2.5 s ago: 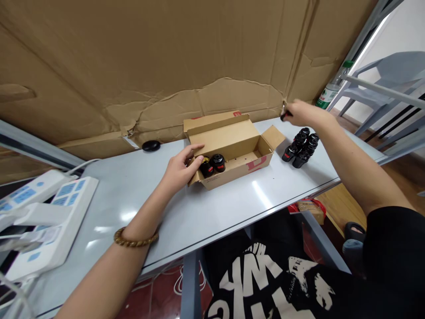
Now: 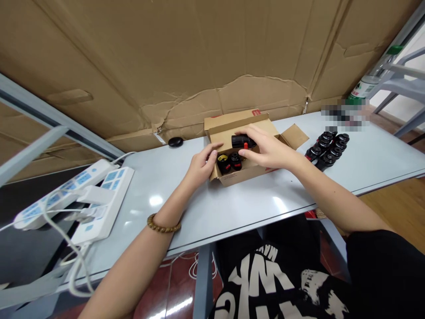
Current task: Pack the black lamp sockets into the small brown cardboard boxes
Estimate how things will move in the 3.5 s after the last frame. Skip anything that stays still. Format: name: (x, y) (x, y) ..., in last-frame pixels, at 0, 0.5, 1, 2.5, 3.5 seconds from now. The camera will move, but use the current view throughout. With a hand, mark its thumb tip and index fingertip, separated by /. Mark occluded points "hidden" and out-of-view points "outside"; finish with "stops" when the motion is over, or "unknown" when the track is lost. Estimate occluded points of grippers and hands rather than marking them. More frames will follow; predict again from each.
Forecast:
black lamp socket: (242, 142) (241, 144) (240, 149) (241, 149) (229, 167)
right hand: (241, 150)/(233, 140) (241, 149)/(231, 144) (240, 157)/(231, 150) (239, 162)/(230, 141) (231, 172)/(233, 177)

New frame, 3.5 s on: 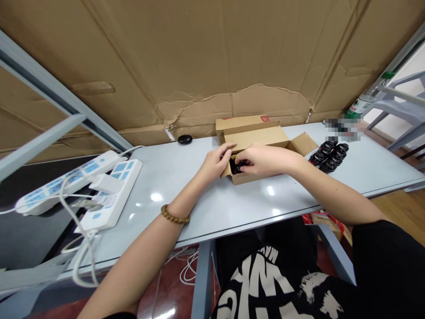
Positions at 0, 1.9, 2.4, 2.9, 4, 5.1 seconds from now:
black lamp socket: hidden (320, 111) (256, 133) (262, 136) (267, 134) (263, 141)
left hand: (231, 150)/(236, 146) (238, 159)/(234, 144) (237, 158)/(234, 144) (236, 157)/(233, 145) (234, 157)/(232, 144) (233, 154)/(233, 144)
right hand: (242, 170)/(243, 175) (314, 123)/(309, 109) (256, 139)/(248, 127) (262, 141)/(254, 131) (270, 140)/(259, 131) (261, 146)/(255, 137)

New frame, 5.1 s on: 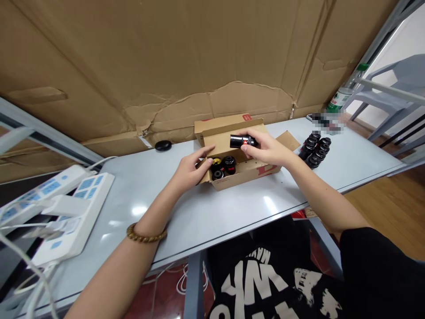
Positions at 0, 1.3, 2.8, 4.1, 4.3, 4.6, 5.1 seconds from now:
black lamp socket: (242, 142) (246, 139) (230, 168) stops
black lamp socket: hidden hidden hidden (314, 138) (313, 139) (312, 109) (248, 144)
left hand: (213, 159)/(214, 147) (207, 156)/(205, 138) (208, 157)/(214, 149) stops
right hand: (240, 148)/(235, 139) (244, 141)/(236, 135) (237, 172)/(234, 169) (312, 129)/(315, 129) (302, 129)/(311, 131) (308, 96)/(309, 106) (244, 141)/(244, 141)

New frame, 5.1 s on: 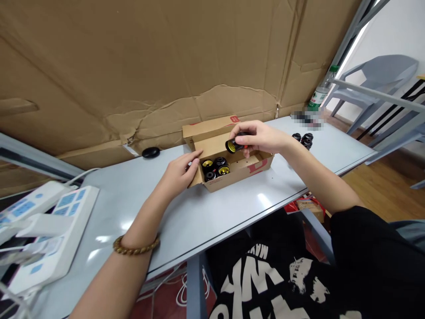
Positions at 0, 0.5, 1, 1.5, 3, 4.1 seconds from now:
right hand: (231, 141)/(232, 141) (225, 143)/(231, 141) (229, 142)/(226, 144) (228, 149)/(227, 141) (229, 152)/(227, 141) (234, 158)/(234, 150)

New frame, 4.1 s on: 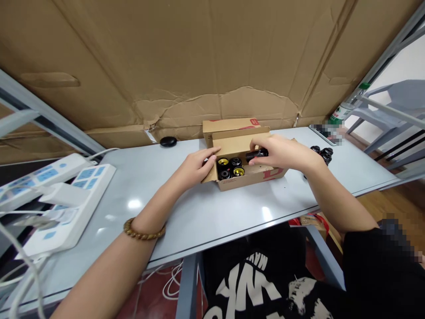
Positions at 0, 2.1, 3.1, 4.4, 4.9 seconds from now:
black lamp socket: (256, 156) (251, 170) stops
black lamp socket: hidden (307, 140) (260, 137) stops
right hand: (251, 162)/(252, 154) (307, 135)/(308, 138) (260, 138)/(253, 133) (259, 139)/(249, 132) (257, 143)/(251, 134)

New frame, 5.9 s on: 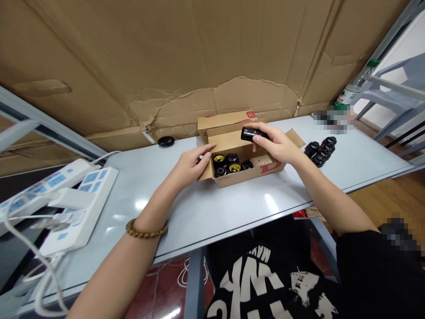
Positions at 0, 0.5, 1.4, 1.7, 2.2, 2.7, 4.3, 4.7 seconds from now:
black lamp socket: (253, 135) (257, 132) (251, 144) (246, 153) (244, 155) stops
black lamp socket: (311, 150) (311, 150) (311, 150) (311, 150) (311, 150) (311, 150) (300, 153) (298, 180)
right hand: (252, 137)/(243, 129) (250, 139)/(248, 127) (252, 150)/(240, 140) (247, 155)/(239, 150) (252, 154)/(243, 152) (251, 154)/(242, 156) (298, 141)/(291, 137) (302, 156)/(305, 148)

